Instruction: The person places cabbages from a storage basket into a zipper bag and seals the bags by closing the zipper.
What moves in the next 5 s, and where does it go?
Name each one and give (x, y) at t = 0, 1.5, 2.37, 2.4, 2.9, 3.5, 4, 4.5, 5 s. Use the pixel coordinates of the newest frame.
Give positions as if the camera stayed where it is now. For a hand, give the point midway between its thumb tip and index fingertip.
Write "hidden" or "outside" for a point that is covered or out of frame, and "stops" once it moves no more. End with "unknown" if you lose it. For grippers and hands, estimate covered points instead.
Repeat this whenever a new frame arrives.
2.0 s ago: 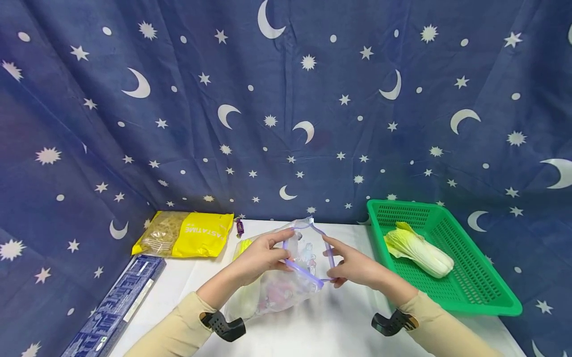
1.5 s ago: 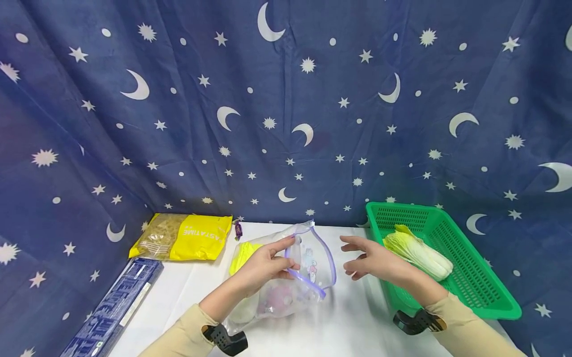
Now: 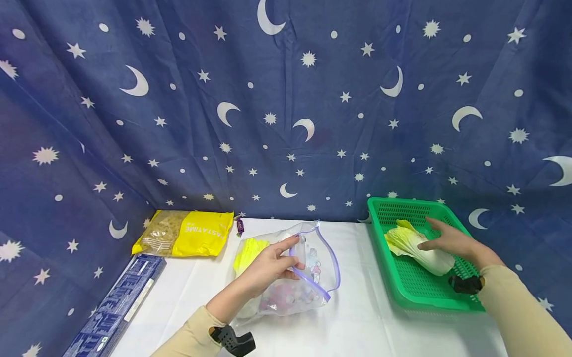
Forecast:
napa cabbage: (421, 249) (419, 248) (418, 250) (418, 250) (422, 244) (412, 218) (385, 216) (359, 229) (341, 245)
right hand: (420, 231) (423, 246) (417, 246) (418, 245) (423, 239) (419, 215) (391, 215) (364, 231) (349, 252)

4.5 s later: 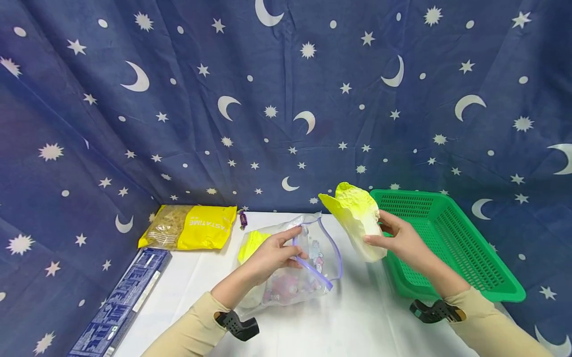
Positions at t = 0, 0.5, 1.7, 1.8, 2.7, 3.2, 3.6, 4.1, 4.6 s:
napa cabbage: (359, 221) (342, 237) (330, 256) (331, 256) (335, 258) (334, 262) (333, 262) (330, 255) (321, 253)
left hand: (301, 239) (298, 236) (299, 235) (299, 235) (310, 246) (311, 246) (311, 249) stops
right hand: (365, 223) (350, 244) (340, 266) (340, 267) (332, 254) (331, 260) (333, 258) (334, 250) (327, 249)

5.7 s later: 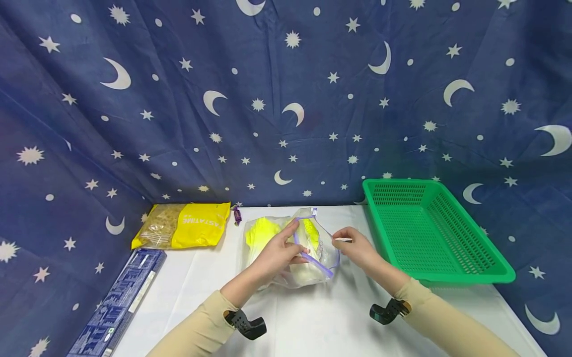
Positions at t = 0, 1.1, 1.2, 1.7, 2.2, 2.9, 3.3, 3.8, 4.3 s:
clear zipper bag with purple seal: (290, 254) (276, 244) (275, 242) (283, 234) (292, 228) stops
napa cabbage: (306, 250) (288, 240) (286, 239) (287, 234) (293, 230) (295, 233) stops
napa cabbage: (259, 251) (246, 266) (244, 267) (258, 266) (272, 270) (280, 270) (278, 272) (283, 274) (281, 278)
left hand: (300, 234) (274, 204) (272, 201) (262, 190) (259, 186) (266, 193) (266, 193) (269, 193) (262, 172)
right hand: (332, 241) (318, 220) (317, 216) (311, 194) (309, 182) (312, 184) (320, 198) (306, 229) (309, 228)

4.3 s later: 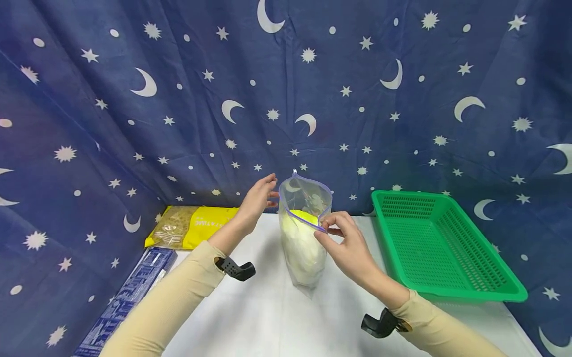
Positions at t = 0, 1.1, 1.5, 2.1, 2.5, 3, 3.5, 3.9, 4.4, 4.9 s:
clear zipper bag with purple seal: (305, 234) (305, 231) (309, 228) (311, 228) (310, 233) (311, 239) (313, 244) stops
napa cabbage: (305, 239) (307, 238) (312, 234) (314, 235) (314, 237) (316, 243) (318, 248) stops
napa cabbage: (302, 262) (302, 257) (306, 254) (307, 255) (307, 259) (308, 269) (310, 275) stops
left hand: (274, 178) (278, 178) (272, 186) (262, 196) (258, 202) (258, 204) (263, 207) stops
right hand: (318, 233) (335, 224) (348, 213) (361, 200) (363, 197) (365, 198) (365, 203) (363, 203) (360, 203) (364, 188)

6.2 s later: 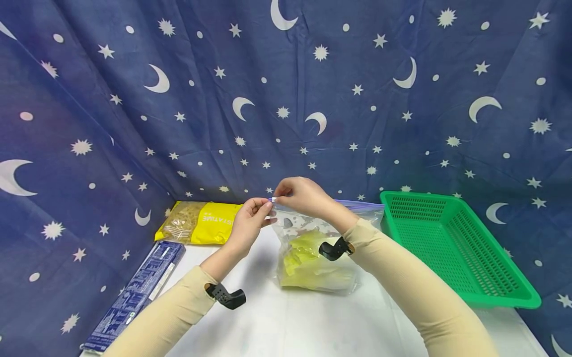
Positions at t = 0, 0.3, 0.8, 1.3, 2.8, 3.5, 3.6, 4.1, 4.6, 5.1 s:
right hand: (275, 200) (273, 201) (274, 202) (277, 205) (284, 207) (288, 208) (289, 208) (294, 208) (301, 208) (310, 208)

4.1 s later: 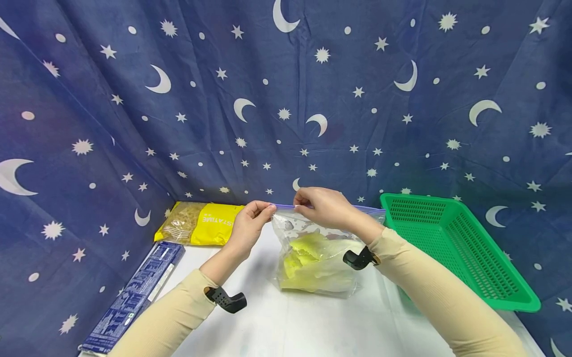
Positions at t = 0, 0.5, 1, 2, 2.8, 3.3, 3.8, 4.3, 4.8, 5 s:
right hand: (294, 209) (302, 209) (311, 210) (329, 211) (340, 212) (348, 212) (356, 212) (363, 212) (369, 213) (371, 213)

